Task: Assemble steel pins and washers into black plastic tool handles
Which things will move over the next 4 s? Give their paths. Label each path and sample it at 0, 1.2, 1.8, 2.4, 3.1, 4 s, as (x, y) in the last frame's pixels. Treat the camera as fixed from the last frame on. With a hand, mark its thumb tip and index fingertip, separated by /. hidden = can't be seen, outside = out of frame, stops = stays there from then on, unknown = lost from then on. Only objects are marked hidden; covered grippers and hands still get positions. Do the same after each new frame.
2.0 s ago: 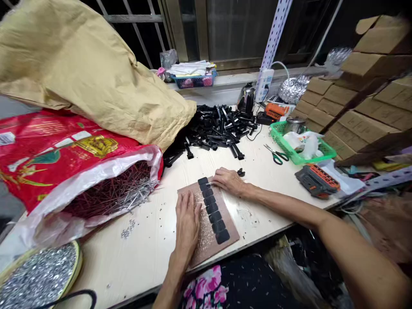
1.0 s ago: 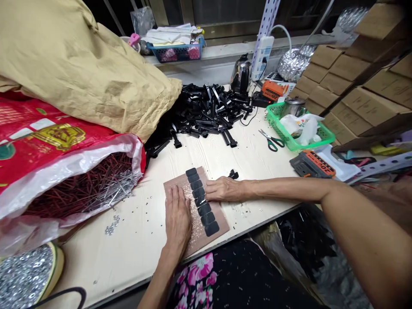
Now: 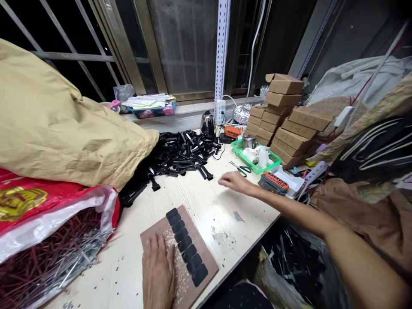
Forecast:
bunch of black plastic handles: hidden (172, 214) (150, 210) (127, 217) (107, 237) outside
left hand: (171, 249)/(161, 235) (181, 216)/(179, 223) (162, 204)/(160, 201) (142, 207)/(142, 205) (128, 226)/(124, 222) outside
right hand: (221, 182)/(221, 185) (168, 186)/(170, 190) (159, 209)/(162, 211) (164, 185)/(166, 179) (151, 190)/(148, 193) (67, 284)/(74, 274)

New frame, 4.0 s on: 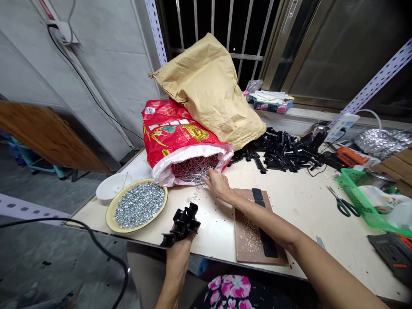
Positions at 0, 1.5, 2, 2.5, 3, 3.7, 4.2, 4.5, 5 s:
bunch of black plastic handles: (183, 224) (187, 208) (196, 204) (192, 205) (179, 204) (192, 198) (191, 201) (190, 204) (201, 200)
left hand: (196, 226)/(190, 221) (201, 209)/(195, 204) (205, 205)/(201, 199) (199, 208)/(196, 203) (193, 206)/(187, 201) (207, 202)/(201, 195) (206, 204)/(202, 204) (205, 206)/(202, 205) (213, 202)/(207, 201)
right hand: (206, 178)/(208, 177) (195, 172)/(193, 173) (201, 186)/(200, 180) (195, 181)/(190, 180) unknown

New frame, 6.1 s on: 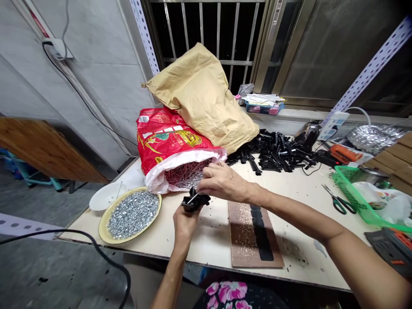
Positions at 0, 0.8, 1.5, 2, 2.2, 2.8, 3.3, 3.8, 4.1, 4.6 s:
bunch of black plastic handles: (195, 201) (205, 181) (216, 177) (220, 182) (223, 177) (224, 175) (208, 177) (187, 178) (195, 185) (187, 172)
black plastic handle with steel pin: hidden hidden hidden hidden hidden hidden (247, 171) (248, 176) stops
left hand: (203, 205)/(198, 207) (217, 187)/(212, 186) (224, 182)/(223, 179) (226, 187)/(219, 178) (226, 185)/(219, 175) (230, 177)/(225, 169) (222, 175)/(218, 171) (206, 172)/(200, 176) (211, 176)/(204, 179) (208, 172)/(202, 179)
right hand: (200, 191)/(201, 190) (220, 187)/(206, 182) (224, 179)/(224, 169) (228, 179)/(221, 183) (228, 176)/(223, 174) (231, 176)/(227, 173) (239, 170)/(235, 169) (241, 176)/(236, 174) stops

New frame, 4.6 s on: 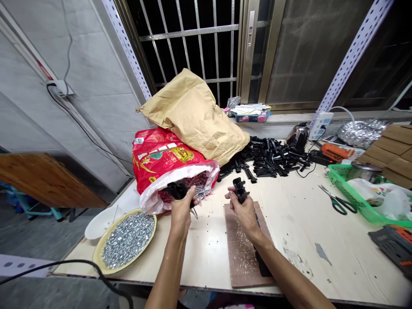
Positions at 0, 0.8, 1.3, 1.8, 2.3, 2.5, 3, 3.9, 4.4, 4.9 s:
bunch of black plastic handles: (180, 191) (241, 181) (248, 188) stops
black plastic handle with steel pin: (239, 190) hidden hidden (268, 254) (263, 224) (257, 226) (257, 232) (222, 231) (226, 228) (230, 231)
left hand: (198, 189)/(194, 196) (238, 186)/(241, 181) (240, 185)/(245, 171) (269, 236)/(274, 214) (173, 246)/(174, 237) (174, 244)/(175, 235) (179, 229)/(181, 229) (190, 225)/(189, 226) (203, 224)/(202, 223) (208, 227)/(206, 224)
right hand: (231, 190)/(228, 189) (263, 174)/(264, 172) (286, 187)/(282, 186) (248, 213)/(244, 214) (258, 217)/(254, 210) (252, 223)/(247, 212) (247, 229)/(243, 223) (215, 231)/(205, 225) (218, 228)/(207, 221) (219, 230)/(216, 228)

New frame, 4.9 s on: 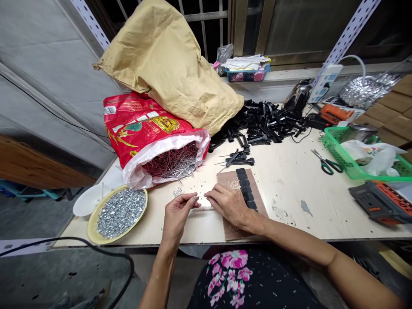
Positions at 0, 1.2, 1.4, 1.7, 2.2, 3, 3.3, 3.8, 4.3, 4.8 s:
black plastic handle with steel pin: (220, 199) (232, 201) (233, 200) (246, 197) (294, 182) (290, 182) (290, 181) (316, 156) (332, 144) (330, 163)
left hand: (197, 198)/(196, 195) (203, 199)/(203, 197) (204, 198)/(203, 196) (212, 197)/(210, 196) (228, 187)/(225, 185) (227, 184)/(224, 186) (228, 185)/(226, 187) (240, 194)/(233, 180) (240, 198)/(235, 182) (241, 198)/(236, 183)
right hand: (209, 199)/(206, 198) (213, 199)/(213, 199) (214, 199)/(214, 199) (219, 197)/(219, 200) (237, 189)/(236, 191) (235, 188)/(235, 188) (235, 188)/(236, 191) (252, 169)/(252, 170) (260, 182)/(258, 190) (260, 191)/(260, 196)

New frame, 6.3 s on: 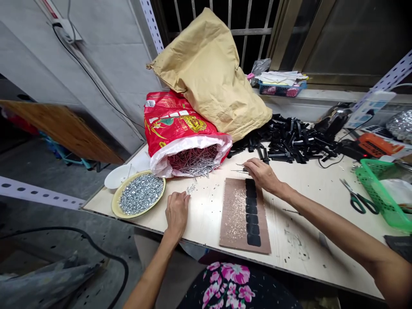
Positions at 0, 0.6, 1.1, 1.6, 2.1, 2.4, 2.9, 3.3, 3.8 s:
black plastic handle with steel pin: (251, 166) (226, 198) (228, 197) (233, 199) (239, 201) (244, 202) (251, 205) (259, 199) (250, 204)
left hand: (188, 196)/(187, 194) (201, 194)/(199, 193) (206, 194)/(205, 189) (211, 195)/(211, 192) (216, 194)/(215, 192) (218, 195)/(217, 192) (222, 196)/(221, 193) (225, 195)/(223, 194) (226, 194)/(224, 193)
right hand: (247, 169)/(243, 168) (219, 198)/(212, 194) (219, 197)/(215, 194) (222, 197)/(223, 196) (224, 198)/(223, 196) (225, 199)/(225, 197) (229, 198)/(229, 199) (232, 196)/(231, 198) (231, 197)/(232, 200)

